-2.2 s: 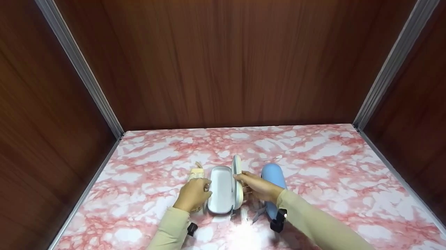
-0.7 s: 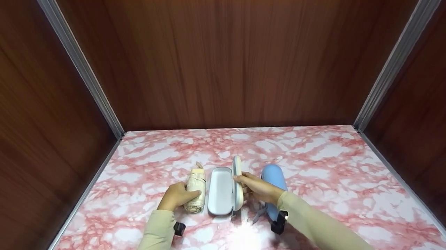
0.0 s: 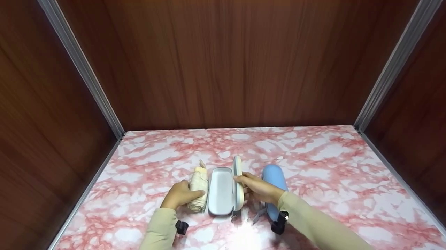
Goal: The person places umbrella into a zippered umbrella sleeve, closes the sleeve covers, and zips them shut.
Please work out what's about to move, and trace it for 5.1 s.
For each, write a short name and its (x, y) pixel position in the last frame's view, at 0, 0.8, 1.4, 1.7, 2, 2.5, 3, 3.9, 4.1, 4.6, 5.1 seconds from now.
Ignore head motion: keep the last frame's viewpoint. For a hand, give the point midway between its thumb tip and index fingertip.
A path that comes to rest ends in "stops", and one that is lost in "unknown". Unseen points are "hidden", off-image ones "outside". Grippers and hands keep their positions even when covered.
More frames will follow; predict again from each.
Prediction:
cream folded umbrella: (199, 190) (199, 184) (211, 184) (216, 187) (219, 190) stops
left hand: (202, 189) (201, 181) (212, 181) (217, 185) (220, 185) (222, 186) (224, 188) (219, 175) (219, 169) (222, 171) (222, 173)

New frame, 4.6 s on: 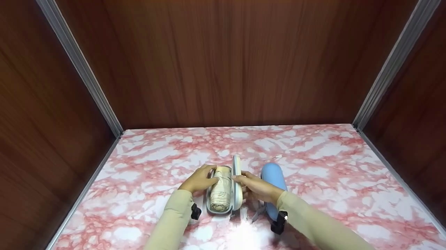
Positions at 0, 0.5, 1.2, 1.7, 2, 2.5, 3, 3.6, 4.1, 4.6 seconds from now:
left hand: (221, 170) (221, 171) (219, 172) (216, 170) (217, 171) (218, 176) (219, 177) stops

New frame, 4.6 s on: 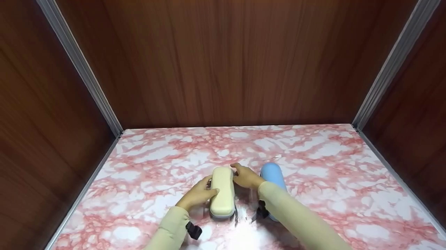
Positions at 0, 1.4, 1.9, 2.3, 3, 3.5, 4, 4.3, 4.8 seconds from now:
right hand: (235, 169) (244, 172) (241, 171) (240, 168) (236, 165) (235, 163) stops

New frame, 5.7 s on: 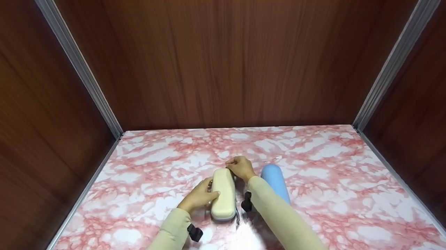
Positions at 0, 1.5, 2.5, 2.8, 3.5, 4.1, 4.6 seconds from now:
right hand: (230, 163) (228, 162) (233, 163) (231, 162) (227, 162) (232, 173) (233, 178)

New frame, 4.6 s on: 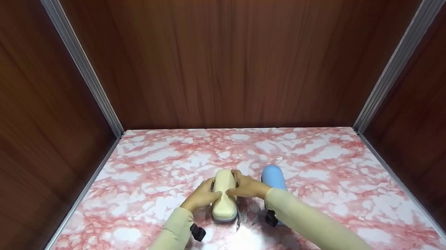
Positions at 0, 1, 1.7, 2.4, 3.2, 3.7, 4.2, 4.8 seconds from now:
left hand: (225, 182) (224, 180) (229, 167) (232, 168) (233, 165) (228, 164) (226, 164) (224, 164)

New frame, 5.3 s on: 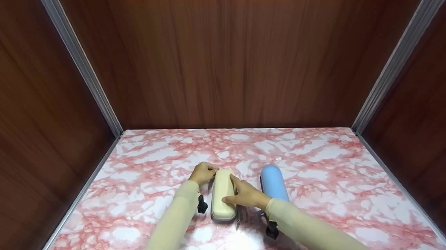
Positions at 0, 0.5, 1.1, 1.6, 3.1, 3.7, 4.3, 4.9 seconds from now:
left hand: (222, 168) (221, 172) (220, 172) (219, 174) (218, 179) (218, 177) (218, 177) (217, 181)
right hand: (231, 183) (231, 184) (231, 184) (231, 184) (227, 187) (227, 188) (227, 192) (227, 192)

